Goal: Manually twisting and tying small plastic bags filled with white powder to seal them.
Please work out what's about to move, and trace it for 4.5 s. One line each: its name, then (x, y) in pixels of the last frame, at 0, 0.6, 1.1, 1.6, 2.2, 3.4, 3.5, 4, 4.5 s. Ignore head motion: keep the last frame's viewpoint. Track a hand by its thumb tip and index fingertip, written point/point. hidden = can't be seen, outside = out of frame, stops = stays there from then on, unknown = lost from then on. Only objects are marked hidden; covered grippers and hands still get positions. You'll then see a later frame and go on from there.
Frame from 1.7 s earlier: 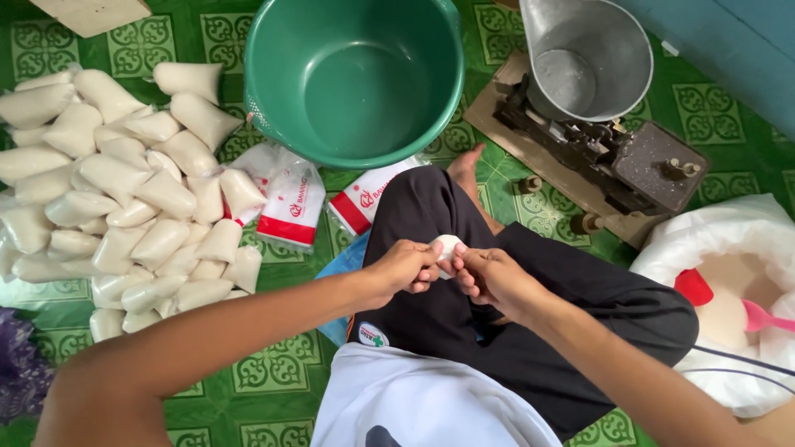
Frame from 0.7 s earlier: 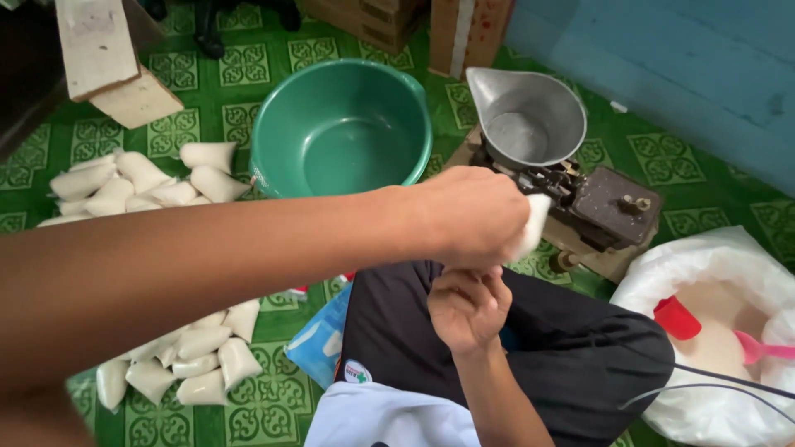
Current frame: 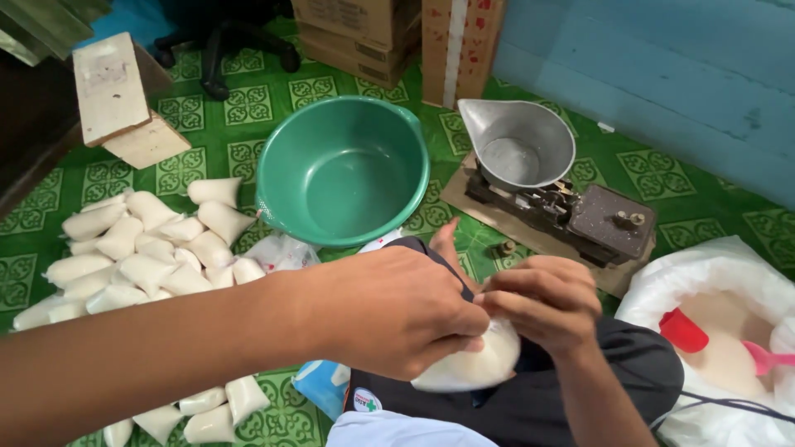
small plastic bag of white powder: (472, 358) (451, 315) (476, 327) (463, 297) (520, 257) (396, 244) (397, 245) (401, 252) (400, 252)
left hand: (466, 341)/(442, 335) (437, 304)/(412, 323) (468, 319)/(459, 344) (461, 300)/(459, 312) (467, 261)/(440, 261) (381, 229)/(392, 247) (386, 230)/(395, 247) (397, 245)/(404, 242) (403, 243)/(398, 240)
right hand: (477, 300)/(483, 298) (498, 296)/(492, 295) (507, 294)/(520, 309) (488, 292)/(499, 316) (467, 276)/(457, 283) (415, 230)/(417, 245) (409, 232)/(412, 248) (412, 244)/(409, 242) (406, 245)/(408, 241)

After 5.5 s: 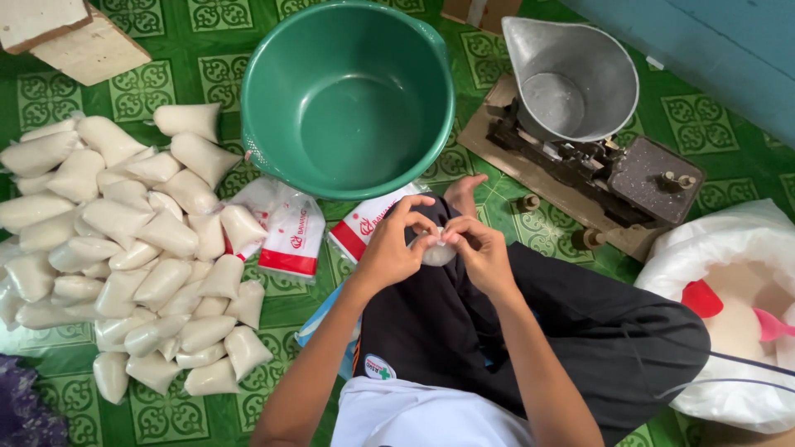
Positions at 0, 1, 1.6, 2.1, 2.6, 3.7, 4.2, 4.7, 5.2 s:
left hand: (437, 241)/(434, 208) (438, 246)/(434, 236) (433, 245)/(423, 243) (422, 236)/(411, 243) (428, 250)/(427, 245) (424, 243)/(418, 255) (443, 241)/(429, 243) (439, 247)/(422, 234) (438, 250)/(430, 229)

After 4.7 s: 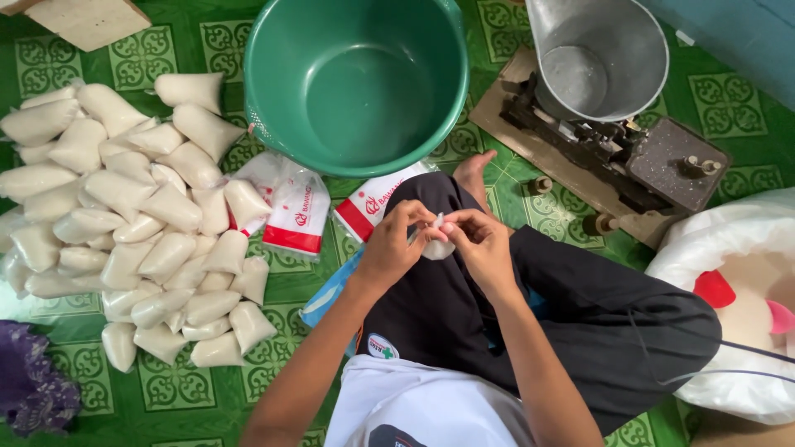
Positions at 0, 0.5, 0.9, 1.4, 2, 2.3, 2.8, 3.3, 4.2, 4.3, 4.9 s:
small plastic bag of white powder: (437, 242) (436, 245) (432, 242) (435, 243) (438, 226) (438, 227) (436, 231) (437, 230) (433, 225) (431, 227) (434, 234)
left hand: (443, 231)/(426, 217) (442, 234)/(434, 212) (434, 245)/(436, 217) (419, 227)/(431, 247) (421, 210)/(435, 226) (438, 210)/(439, 218) (444, 214)/(432, 188) (437, 213)/(427, 174) (438, 227)/(431, 199) (440, 231)/(440, 206) (438, 225)/(432, 221)
right hand: (441, 227)/(444, 222) (441, 229)/(437, 229) (442, 232)/(444, 233) (451, 225)/(458, 240) (452, 212)/(457, 217) (442, 209)/(456, 203) (441, 213)/(439, 210) (444, 215)/(443, 219) (441, 217)/(448, 227) (439, 220)/(448, 233) (446, 225)/(450, 231)

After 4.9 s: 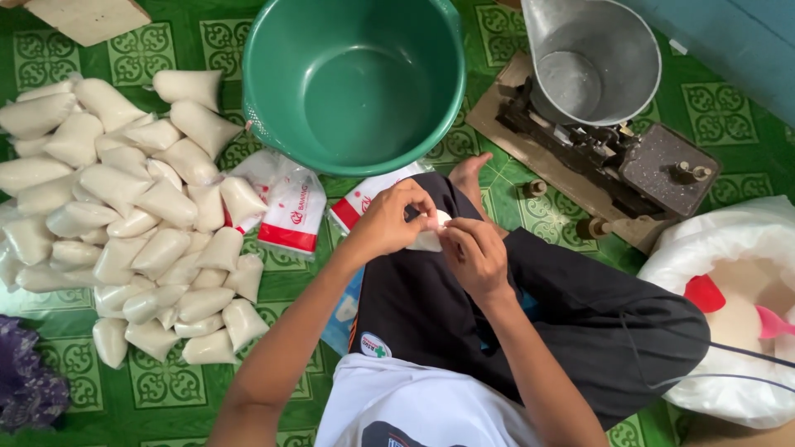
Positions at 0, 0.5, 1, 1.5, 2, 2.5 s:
small plastic bag of white powder: (429, 233) (436, 236) (434, 246) (406, 259) (309, 264) (259, 280)
left hand: (434, 225)/(428, 220) (430, 212)/(425, 218) (436, 269)/(429, 226) (378, 267)/(417, 249) (318, 273)/(316, 250) (247, 275)/(257, 267)
right hand: (441, 224)/(444, 231) (448, 232)/(445, 238) (484, 239)/(469, 235) (496, 286)/(482, 287) (491, 279)/(484, 284) (497, 270)/(491, 278)

